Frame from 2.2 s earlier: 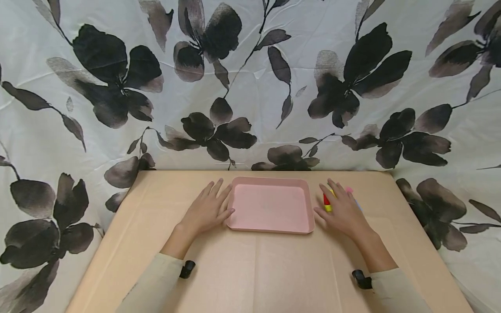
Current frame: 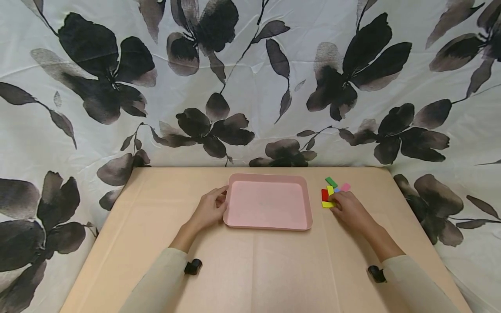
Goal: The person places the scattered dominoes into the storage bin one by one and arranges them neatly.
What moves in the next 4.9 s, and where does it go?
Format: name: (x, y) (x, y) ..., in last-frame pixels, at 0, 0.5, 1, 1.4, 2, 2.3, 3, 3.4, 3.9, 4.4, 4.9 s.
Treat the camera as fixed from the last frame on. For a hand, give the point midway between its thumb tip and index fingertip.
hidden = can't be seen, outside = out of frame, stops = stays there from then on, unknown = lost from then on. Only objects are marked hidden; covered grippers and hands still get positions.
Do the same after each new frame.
yellow domino: (327, 204) (327, 201) (327, 209) (326, 214) (323, 215) (318, 204) (279, 196) (263, 193) (250, 194) (244, 194) (243, 192)
right hand: (330, 206) (327, 205) (323, 212) (325, 217) (323, 216) (315, 205) (276, 198) (260, 195) (247, 197) (242, 197) (240, 196)

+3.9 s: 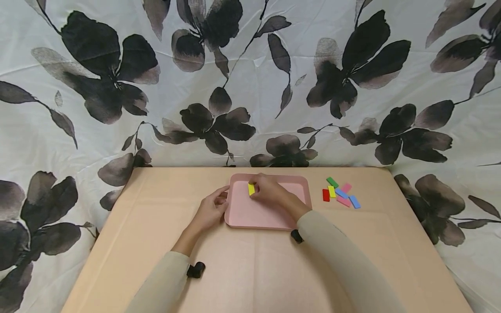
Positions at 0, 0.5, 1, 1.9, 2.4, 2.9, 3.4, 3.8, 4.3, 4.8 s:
yellow domino: (332, 191) (332, 191) (332, 191) (332, 191) (332, 191) (332, 191) (332, 191) (332, 182) stops
right hand: (249, 192) (244, 192) (241, 191) (251, 186) (271, 180) (308, 179) (328, 182) stops

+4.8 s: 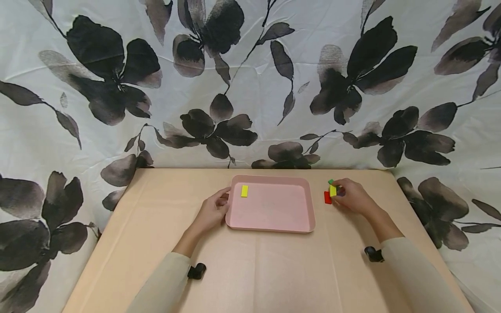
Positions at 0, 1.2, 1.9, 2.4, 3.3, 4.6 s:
yellow domino: (333, 190) (292, 193) (265, 194) (256, 195) (250, 194) (249, 194)
right hand: (332, 192) (291, 196) (262, 196) (253, 197) (246, 197) (246, 195)

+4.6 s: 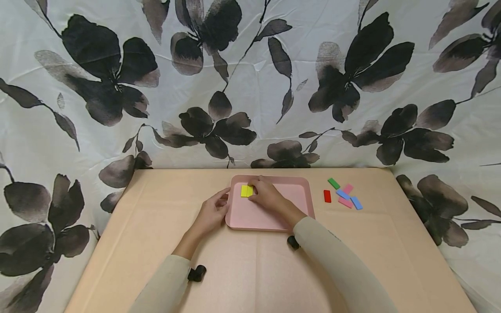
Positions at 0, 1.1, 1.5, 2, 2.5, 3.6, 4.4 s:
right hand: (247, 193) (257, 194) (273, 196) (311, 200) (342, 206) stops

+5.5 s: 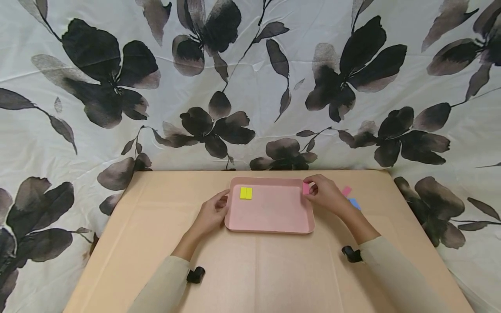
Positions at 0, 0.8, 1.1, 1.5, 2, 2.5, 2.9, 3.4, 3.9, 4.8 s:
pink domino: (306, 189) (278, 184) (269, 182) (262, 183) (257, 185) (257, 187) stops
right hand: (304, 191) (274, 186) (264, 185) (258, 186) (253, 188) (253, 191) (252, 193) (252, 193) (252, 193) (277, 184)

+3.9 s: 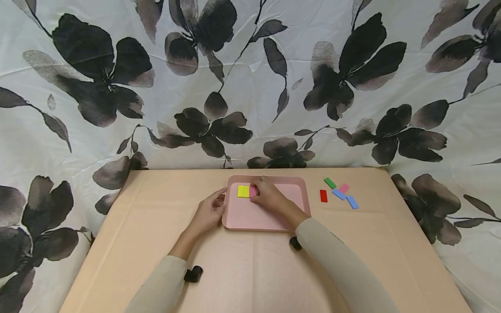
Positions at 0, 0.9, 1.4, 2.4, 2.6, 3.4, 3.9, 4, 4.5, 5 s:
pink domino: (344, 188) (344, 188) (344, 188) (343, 187) (343, 187) (343, 186) (343, 186) (344, 186) (341, 184) (321, 182)
right hand: (248, 195) (273, 187) (311, 182) (343, 188) (344, 187) (344, 187) (344, 186) (345, 186) (339, 185) (321, 183)

